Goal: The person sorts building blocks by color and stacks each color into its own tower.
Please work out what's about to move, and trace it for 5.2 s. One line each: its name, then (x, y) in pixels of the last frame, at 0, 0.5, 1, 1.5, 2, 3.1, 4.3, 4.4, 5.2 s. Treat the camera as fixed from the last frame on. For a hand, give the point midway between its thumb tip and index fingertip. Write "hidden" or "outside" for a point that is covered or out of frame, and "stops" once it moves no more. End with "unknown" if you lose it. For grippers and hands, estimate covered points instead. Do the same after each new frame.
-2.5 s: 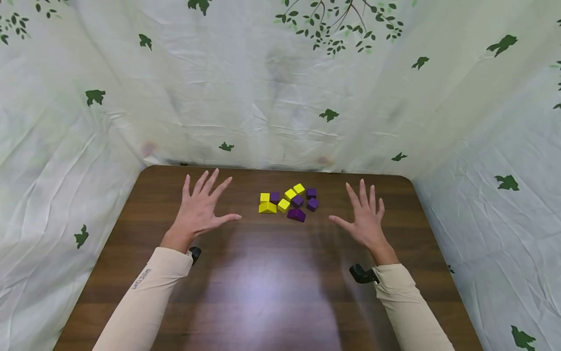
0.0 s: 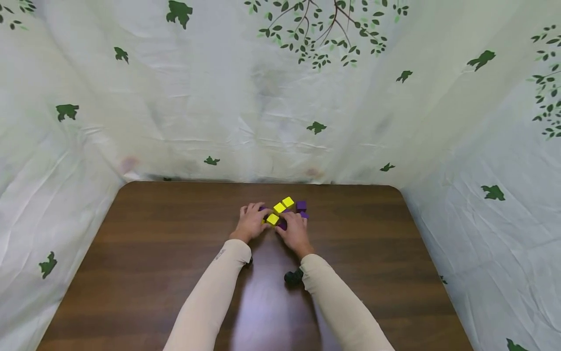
yellow cube: (273, 219) (272, 221) (270, 219) (244, 234) (233, 241) stops
yellow cube: (252, 213) (252, 213) (252, 213) (252, 213) (252, 213) (252, 213) (248, 216) (248, 215) (251, 233)
left hand: (264, 219) (264, 220) (261, 219) (236, 233) (224, 241) stops
right hand: (269, 221) (267, 223) (264, 221) (241, 235) (229, 243) (249, 215) (242, 216) (241, 214) (244, 235)

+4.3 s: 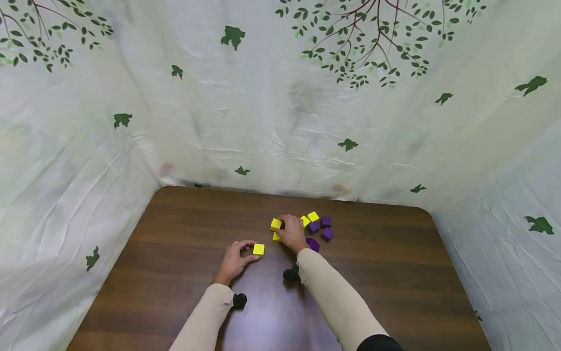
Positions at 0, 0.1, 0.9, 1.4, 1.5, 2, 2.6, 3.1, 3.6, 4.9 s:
yellow cube: (275, 224) (276, 223) (277, 242) (273, 250) stops
right hand: (269, 223) (268, 222) (270, 242) (265, 250) (265, 250) (263, 250) (265, 250) (296, 226) (295, 222) (294, 222)

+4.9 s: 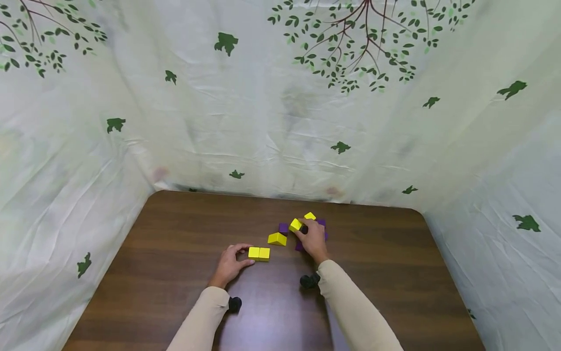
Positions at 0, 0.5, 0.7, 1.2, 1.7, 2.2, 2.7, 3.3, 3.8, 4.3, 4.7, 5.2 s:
yellow cube: (295, 225) (283, 236) (273, 241) (259, 246) (254, 251) stops
right hand: (288, 225) (276, 235) (268, 241) (253, 246) (249, 250) (249, 249) (285, 228) (300, 215) (300, 217) stops

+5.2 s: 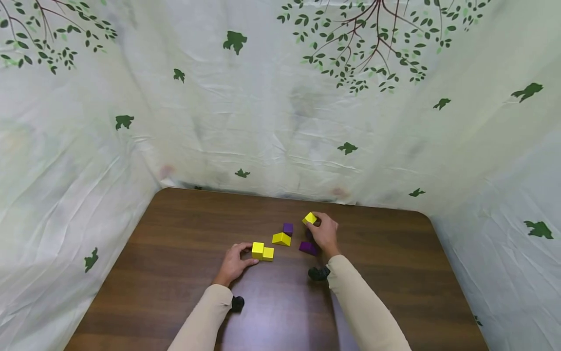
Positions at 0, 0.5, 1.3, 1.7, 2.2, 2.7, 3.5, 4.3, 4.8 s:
yellow cube: (309, 219) (298, 230) (278, 246) (271, 250) (268, 251) stops
right hand: (301, 217) (290, 228) (270, 244) (264, 248) (261, 248) (274, 248) (275, 240) stops

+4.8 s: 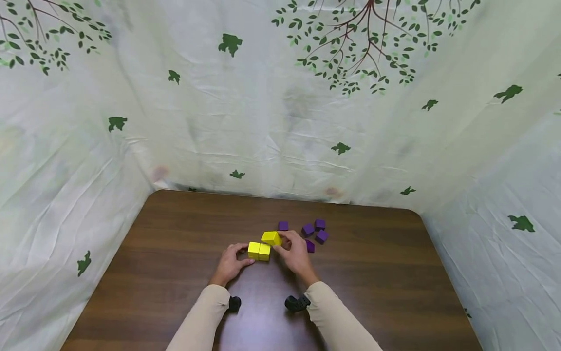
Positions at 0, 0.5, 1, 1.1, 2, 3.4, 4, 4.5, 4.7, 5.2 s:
yellow triangular block: (272, 238) (260, 244) stops
left hand: (244, 253) (244, 253) (244, 253) (244, 253) (245, 253) (286, 277) (301, 230) stops
right hand: (267, 239) (257, 243) (255, 245) (254, 245) (254, 246) (305, 241) (305, 227) stops

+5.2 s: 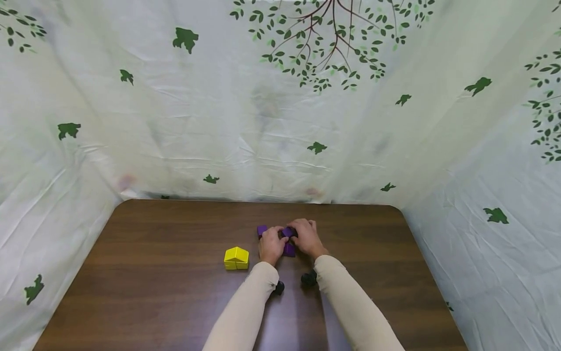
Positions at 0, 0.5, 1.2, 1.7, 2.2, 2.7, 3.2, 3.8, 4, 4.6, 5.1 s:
purple cube: (287, 233) (288, 231) (284, 256) (274, 271) (270, 271) stops
left hand: (278, 232) (277, 231) (273, 255) (263, 271) stops
right hand: (282, 231) (282, 230) (277, 256) (267, 271) (263, 272) (264, 272) (279, 270) (300, 243) (297, 240) (296, 240) (296, 250)

